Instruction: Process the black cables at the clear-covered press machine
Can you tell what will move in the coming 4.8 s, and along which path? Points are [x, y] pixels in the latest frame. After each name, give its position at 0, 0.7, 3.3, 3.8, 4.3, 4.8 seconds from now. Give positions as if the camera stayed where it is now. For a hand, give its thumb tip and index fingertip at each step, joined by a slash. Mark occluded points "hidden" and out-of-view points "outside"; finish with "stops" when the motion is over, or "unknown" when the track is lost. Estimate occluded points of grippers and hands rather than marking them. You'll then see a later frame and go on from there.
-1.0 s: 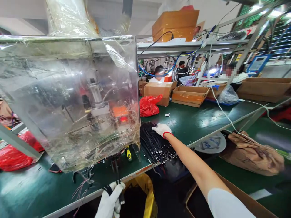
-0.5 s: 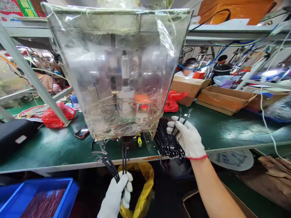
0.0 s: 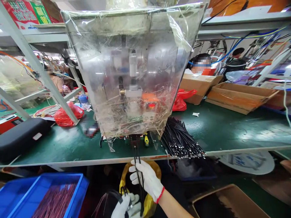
bundle of stripped black cables: [120, 170] [119, 177] [117, 163] [124, 156] [125, 164] [115, 198]
pair of black cables: [139, 173] [137, 160] [136, 154] [136, 152] [135, 157] hidden
pair of black cables: hidden hidden hidden hidden [183, 137] [137, 171]
right hand: [136, 161]/[133, 160] [133, 144]/[132, 152] unknown

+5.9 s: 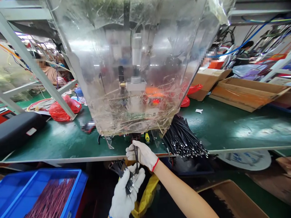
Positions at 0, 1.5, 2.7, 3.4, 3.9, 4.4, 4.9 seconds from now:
bundle of stripped black cables: [121, 172] [122, 192] [126, 184] [127, 187] [131, 191] [110, 186] [121, 156]
pair of black cables: hidden [134, 188] [138, 177] [140, 185] [140, 192] [115, 174] hidden
pair of black cables: [137, 157] [134, 152] [134, 152] [134, 152] [134, 152] [134, 152] [135, 157]
left hand: [129, 170]/[132, 168] [131, 207]/[133, 213] [135, 194]/[137, 201] [136, 200]/[138, 210] [139, 207]/outside [124, 183]/[122, 171] [137, 163]/[139, 165]
right hand: [133, 141]/[131, 148] [138, 170]/[134, 173] [144, 159]/[143, 161] [144, 160]/[142, 164] unknown

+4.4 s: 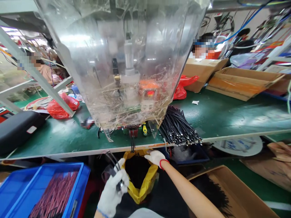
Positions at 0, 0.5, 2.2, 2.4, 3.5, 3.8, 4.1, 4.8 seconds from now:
bundle of stripped black cables: [111, 174] [120, 147] hidden [126, 178] [111, 176] [117, 167] [121, 173] [121, 170]
left hand: [124, 170]/[122, 161] [135, 152]/[137, 155] unknown

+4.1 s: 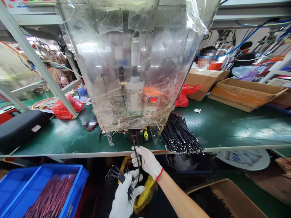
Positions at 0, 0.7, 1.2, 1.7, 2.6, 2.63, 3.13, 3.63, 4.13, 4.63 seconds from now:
bundle of stripped black cables: [121, 177] [120, 175] [119, 180] [119, 179] [127, 183] [128, 183] [126, 188] [110, 190] [113, 195] hidden
pair of black cables: hidden hidden hidden hidden [139, 184] [140, 184] [138, 185] [126, 182] [128, 191] hidden
pair of black cables: [138, 159] [137, 157] [136, 152] [135, 153] [135, 150] stops
left hand: [131, 174]/[134, 171] [131, 173]/[135, 174] [131, 178]/[133, 178] [131, 181]/[131, 180] [135, 200]/[135, 205] [135, 199]/[135, 205] [131, 207]/[130, 217] [127, 203]/[128, 200] [118, 214]/outside unknown
right hand: [136, 148]/[134, 149] [135, 140]/[134, 148] [134, 136]/[133, 143] [135, 137]/[132, 143] [140, 161]/[137, 164] [139, 161]/[138, 165] unknown

